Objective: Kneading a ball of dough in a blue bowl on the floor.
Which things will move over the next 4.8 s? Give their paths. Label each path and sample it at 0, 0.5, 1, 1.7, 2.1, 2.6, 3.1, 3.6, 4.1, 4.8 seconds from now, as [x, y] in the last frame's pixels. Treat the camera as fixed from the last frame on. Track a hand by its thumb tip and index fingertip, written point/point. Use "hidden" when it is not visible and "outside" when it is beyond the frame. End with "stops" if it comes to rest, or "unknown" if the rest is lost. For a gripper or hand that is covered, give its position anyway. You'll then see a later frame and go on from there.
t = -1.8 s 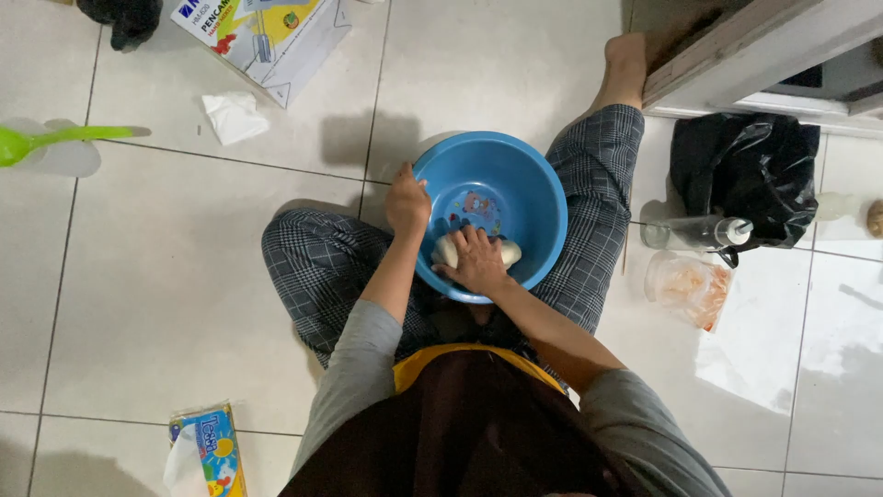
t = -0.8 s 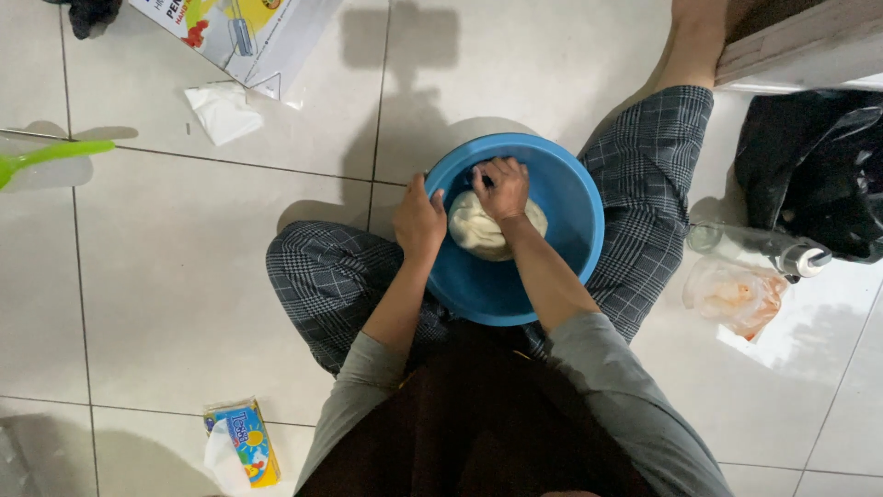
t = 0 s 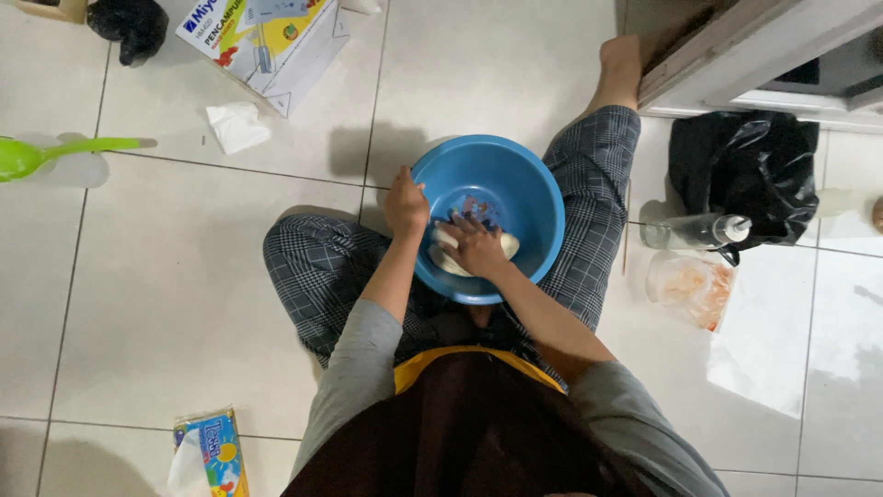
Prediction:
ball of white dough: [473, 250] [474, 254] [468, 223] [475, 218] [474, 241] [474, 251] [470, 222] [471, 220] [479, 242] [476, 245]
right hand: [442, 241]/[439, 224] [438, 269]/[454, 233] [437, 194]/[449, 177] [453, 178]/[462, 175] [453, 237]/[450, 225] [443, 252]/[460, 243] [453, 180]/[462, 173] [459, 172]/[467, 174] [452, 234]/[456, 222] [441, 242]/[457, 226]

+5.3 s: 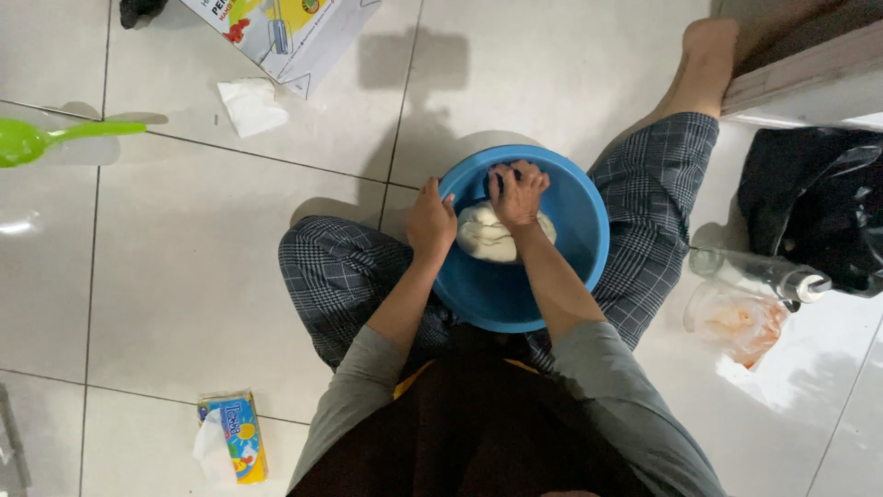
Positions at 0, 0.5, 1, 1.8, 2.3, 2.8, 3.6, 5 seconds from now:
ball of white dough: [502, 232] [504, 245] [505, 251] [495, 253] [492, 247] [489, 232] [490, 230] [508, 247]
right hand: [488, 174]/[499, 174] [476, 208]/[489, 195] [502, 270]/[519, 234] [458, 249]/[466, 231] [459, 233]/[472, 217] [477, 198]/[482, 199] [493, 186]/[493, 184] [522, 259]/[539, 218]

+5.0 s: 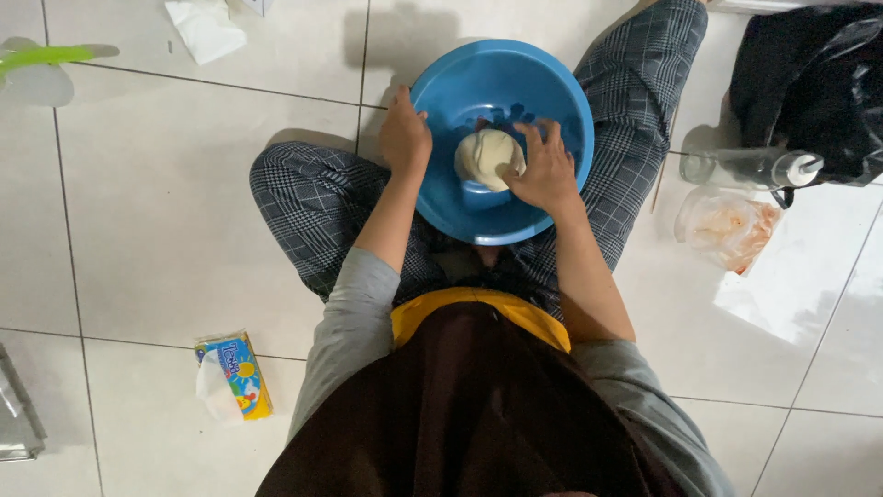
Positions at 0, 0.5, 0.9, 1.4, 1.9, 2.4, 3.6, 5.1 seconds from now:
ball of white dough: [490, 160] [476, 169] [477, 152] [479, 148] [484, 163] [483, 200] [486, 160] [501, 185]
right hand: [505, 172]/[520, 125] [453, 148]/[460, 140] [453, 109]/[465, 102] [462, 101]/[472, 109] [462, 134]/[464, 129] [467, 205]/[482, 178] [440, 130]/[448, 132] [490, 189]/[513, 178]

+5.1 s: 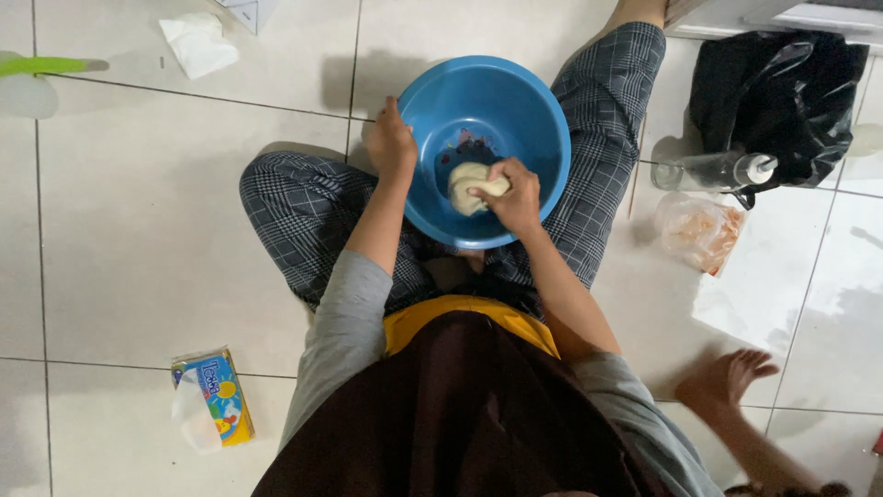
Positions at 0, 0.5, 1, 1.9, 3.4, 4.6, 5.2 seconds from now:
ball of white dough: [477, 188] [468, 170] [466, 192] [463, 168] [471, 167] [481, 175] [481, 188]
left hand: [406, 125]/[387, 101] [405, 126]/[388, 102] [410, 128]/[395, 108] [410, 135]/[396, 119] [409, 130]/[393, 107] [414, 132]/[398, 114] [411, 125]/[396, 105]
right hand: [468, 192]/[489, 180] [482, 186]/[490, 154] [433, 181]/[444, 167] [445, 118]/[451, 123] [482, 176]/[481, 146] [453, 128]/[458, 138] [451, 200]/[454, 164]

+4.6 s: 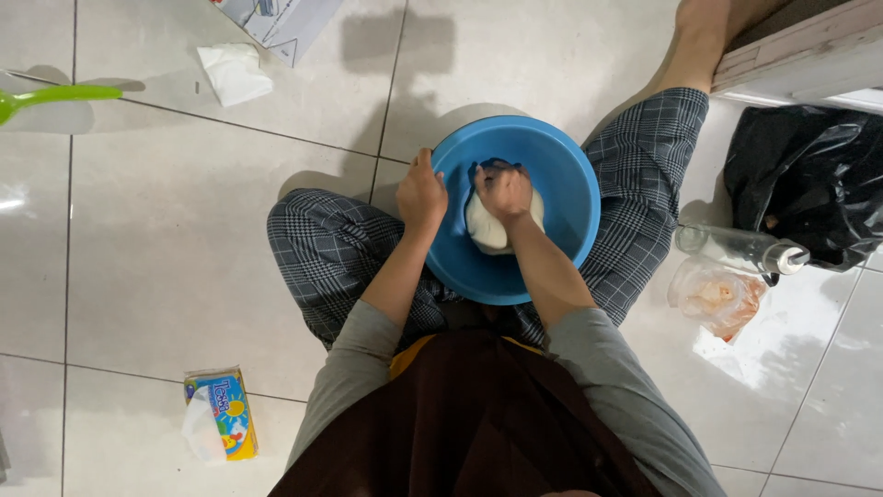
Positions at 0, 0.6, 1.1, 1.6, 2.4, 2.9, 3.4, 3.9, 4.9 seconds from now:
ball of white dough: [501, 218] [500, 234] [493, 231] [490, 233] [492, 200] [495, 195] [499, 216] [515, 221] [492, 207]
right hand: [477, 170]/[481, 179] [470, 243]/[476, 207] [493, 237]/[506, 221] [474, 224]/[509, 203] [465, 181]/[471, 179] [465, 162]/[474, 163] [474, 235]/[483, 189] [518, 231]/[534, 202] [478, 191]/[499, 172]

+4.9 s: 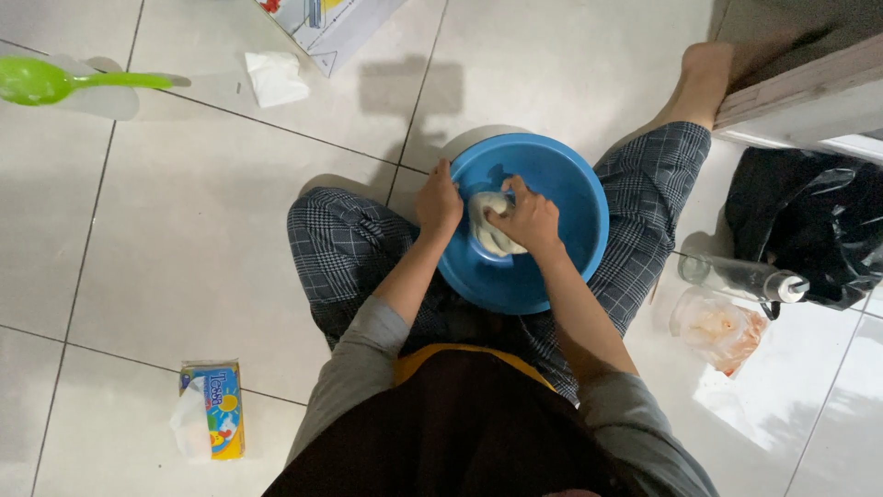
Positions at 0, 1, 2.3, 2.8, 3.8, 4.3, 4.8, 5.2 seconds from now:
ball of white dough: [498, 224] [491, 231] [506, 261] [511, 224] [496, 238] stops
right hand: [486, 208]/[507, 191] [459, 227]/[474, 207] [496, 269]/[514, 242] [521, 225]/[542, 218] [473, 254]/[482, 227] [474, 208]/[482, 208] [480, 184]/[484, 188] [480, 200]/[489, 183]

